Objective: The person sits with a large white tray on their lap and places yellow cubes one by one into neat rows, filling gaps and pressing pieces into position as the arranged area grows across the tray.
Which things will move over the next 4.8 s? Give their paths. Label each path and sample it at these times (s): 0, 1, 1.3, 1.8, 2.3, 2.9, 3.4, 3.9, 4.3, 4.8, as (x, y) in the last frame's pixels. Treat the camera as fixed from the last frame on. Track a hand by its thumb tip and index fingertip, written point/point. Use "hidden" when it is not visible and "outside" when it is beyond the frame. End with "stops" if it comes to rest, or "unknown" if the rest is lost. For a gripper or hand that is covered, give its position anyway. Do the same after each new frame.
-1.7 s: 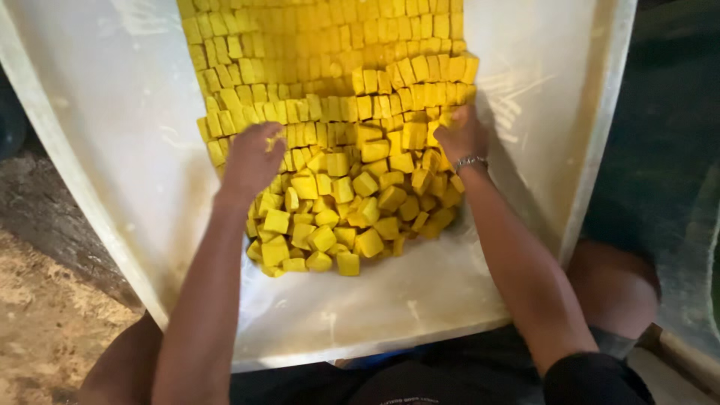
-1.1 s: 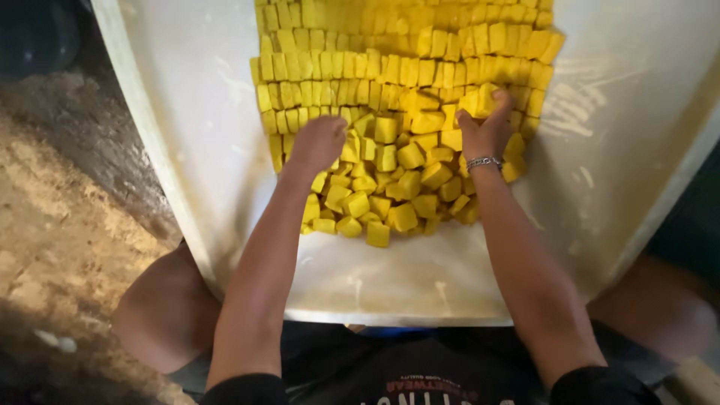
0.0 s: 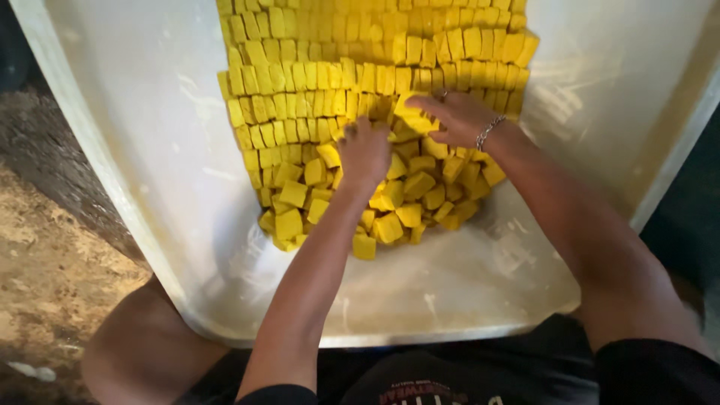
stack of yellow tofu cubes: (415, 111) (356, 20) (348, 33) (362, 54) (390, 46) (390, 46) (390, 46) (390, 46) hidden hidden
handful of yellow tofu cubes: (362, 126) (337, 32) (335, 35) (345, 52) (335, 46) (335, 46) (335, 46) (335, 46) hidden hidden
stack of yellow tofu cubes: hidden hidden hidden hidden hidden (433, 153) (438, 137) (446, 147) (422, 167) (409, 187)
stack of yellow tofu cubes: hidden hidden hidden hidden hidden (359, 150) (353, 205) (362, 204) (350, 185) (346, 208)
left hand: (385, 149)/(384, 133) (342, 47)/(346, 46) (354, 57)/(356, 49) (354, 55)/(355, 45) (334, 88)/(339, 71) (382, 162)/(378, 140) (358, 215)/(349, 203) (361, 217)/(363, 192) (350, 206)/(346, 170) (351, 218)/(335, 202)
right hand: (437, 137)/(413, 103) (348, 43)/(354, 22) (346, 53)/(361, 38) (376, 73)/(373, 49) (449, 105)/(443, 95) (425, 159)/(426, 146) (435, 151)/(431, 139) (447, 164)/(456, 144) (417, 177)/(426, 148) (414, 194)/(421, 170)

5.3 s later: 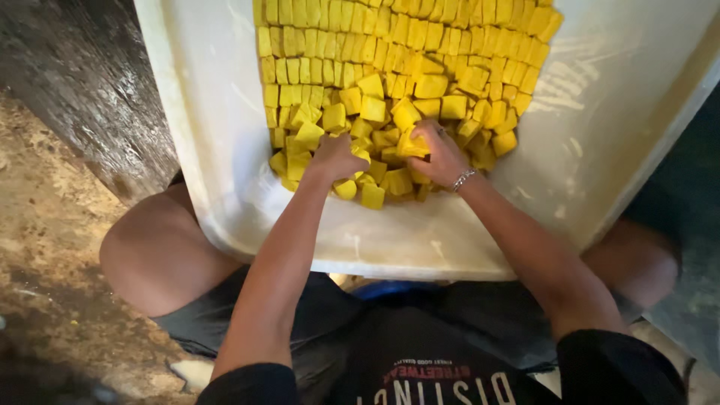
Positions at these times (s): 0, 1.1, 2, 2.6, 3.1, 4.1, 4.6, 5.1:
stack of yellow tofu cubes: (413, 143) (419, 155) (378, 62) outside outside outside outside hidden
stack of yellow tofu cubes: (359, 155) (322, 75) outside (360, 16) (375, 42) (377, 76) (371, 55) outside
yellow tofu cube: hidden hidden hidden hidden hidden (335, 100) (366, 109) (370, 105)
left hand: (367, 166)/(348, 143) (329, 71)/(317, 56) outside (332, 8)/(355, 2) (346, 45)/(347, 36) (341, 103)/(332, 87) (367, 91)/(374, 89) (363, 96)/(374, 86)
right hand: (406, 159)/(410, 133) (425, 178)/(416, 148) (344, 25)/outside (370, 40)/(378, 12) (367, 72)/(387, 37) (368, 99)/(383, 55) (366, 91)/(385, 36) outside

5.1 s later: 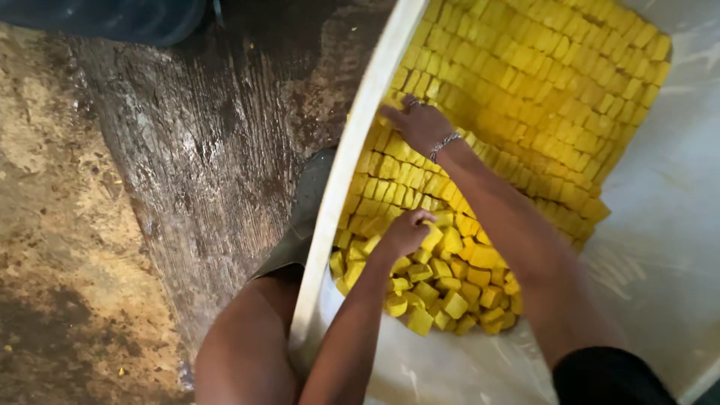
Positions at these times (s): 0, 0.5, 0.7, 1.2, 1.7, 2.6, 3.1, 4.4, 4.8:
stack of yellow tofu cubes: (390, 110) (379, 123) (397, 122) (397, 122) (397, 122) hidden hidden hidden hidden
yellow tofu cube: (430, 235) (417, 213) (409, 191) hidden hidden hidden hidden hidden hidden
stack of yellow tofu cubes: hidden hidden hidden (535, 232) (493, 232) (461, 294) (450, 286) (584, 177) (595, 180)
left hand: (427, 227)/(436, 219) (411, 198)/(421, 187) (405, 179)/(405, 170) (475, 151)/(454, 131) (457, 176)/(457, 145) (362, 187)/(366, 161) (391, 292)/(390, 290) (565, 143)/(552, 159) (595, 173)/(593, 163)
right hand: (396, 124)/(378, 102) (383, 125)/(384, 110) (428, 111)/(434, 96) (526, 237)/(533, 230) (472, 234)/(508, 221) (454, 296)/(463, 270) (438, 307)/(443, 278) (564, 197)/(588, 158) (583, 196)/(566, 182)

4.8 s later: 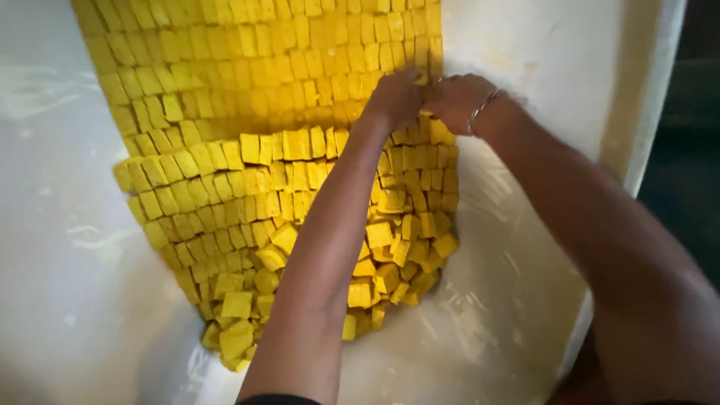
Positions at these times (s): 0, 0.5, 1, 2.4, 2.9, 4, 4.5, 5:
stack of yellow tofu cubes: (424, 92) (426, 115) (442, 105) (442, 105) (442, 105) (442, 105) hidden hidden
stack of yellow tofu cubes: hidden hidden hidden (344, 195) (401, 185) (291, 212) (349, 82) (357, 106)
handful of yellow tofu cubes: hidden hidden hidden (270, 243) (286, 246) (210, 200) (295, 70) (338, 104)
left hand: (427, 79)/(424, 65) (438, 115)/(431, 110) (405, 104)/(403, 97) (264, 252)/(259, 235) (290, 263)/(285, 239) (207, 196)/(199, 180) (306, 65)/(293, 40) (356, 95)/(336, 92)
right hand: (435, 110)/(412, 102) (425, 125)/(437, 119) (423, 191)/(433, 188) (339, 204)/(336, 180) (376, 187)/(412, 160) (276, 232)/(282, 196) (374, 100)/(339, 71) (389, 117)/(368, 107)

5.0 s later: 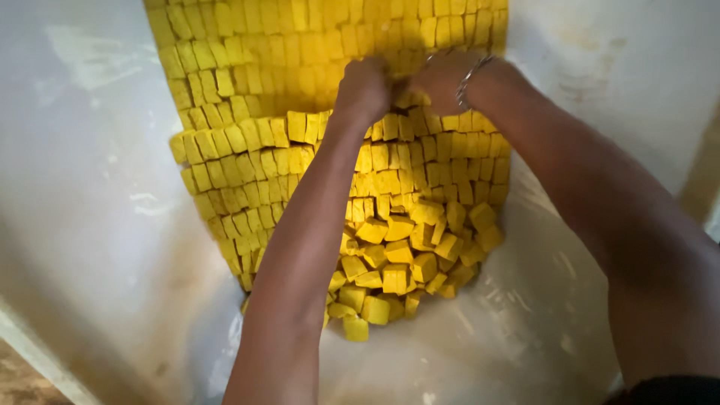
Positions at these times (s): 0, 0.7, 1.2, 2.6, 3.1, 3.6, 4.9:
stack of yellow tofu cubes: hidden hidden hidden (380, 262) (381, 272) (381, 262) (295, 93)
handful of yellow tofu cubes: hidden hidden hidden (365, 305) (362, 310) (335, 254) (276, 111)
left hand: (408, 79)/(386, 75) (382, 91)/(390, 68) (254, 230)/(245, 212) (349, 311)/(355, 299) (354, 320)/(361, 298) (333, 265)/(327, 234) (256, 80)/(285, 83)
right hand: (441, 103)/(419, 91) (412, 82)/(408, 72) (441, 245)/(447, 226) (396, 270)/(385, 267) (385, 306)/(377, 275) (376, 290)/(381, 240) (291, 112)/(282, 78)

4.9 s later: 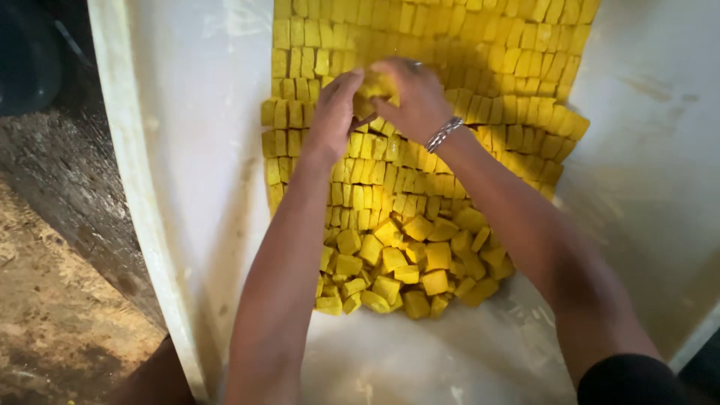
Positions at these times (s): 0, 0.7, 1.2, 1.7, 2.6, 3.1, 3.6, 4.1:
stack of yellow tofu cubes: hidden hidden hidden hidden hidden (470, 213) (439, 217) (449, 206)
handful of yellow tofu cubes: hidden hidden hidden hidden hidden (320, 239) (321, 227) (313, 267)
left hand: (358, 67)/(374, 77) (323, 46)/(325, 43) (376, 90)/(386, 83) (350, 95)/(336, 84) (223, 204)/(158, 166) (304, 230)/(306, 221) (320, 235)/(308, 217) (307, 270)/(306, 256)
right hand: (373, 103)/(375, 71) (385, 99)/(373, 83) (380, 95)/(378, 87) (393, 219)/(394, 210) outside (467, 224)/(477, 203) (441, 231)/(446, 212) (436, 217)/(452, 196)

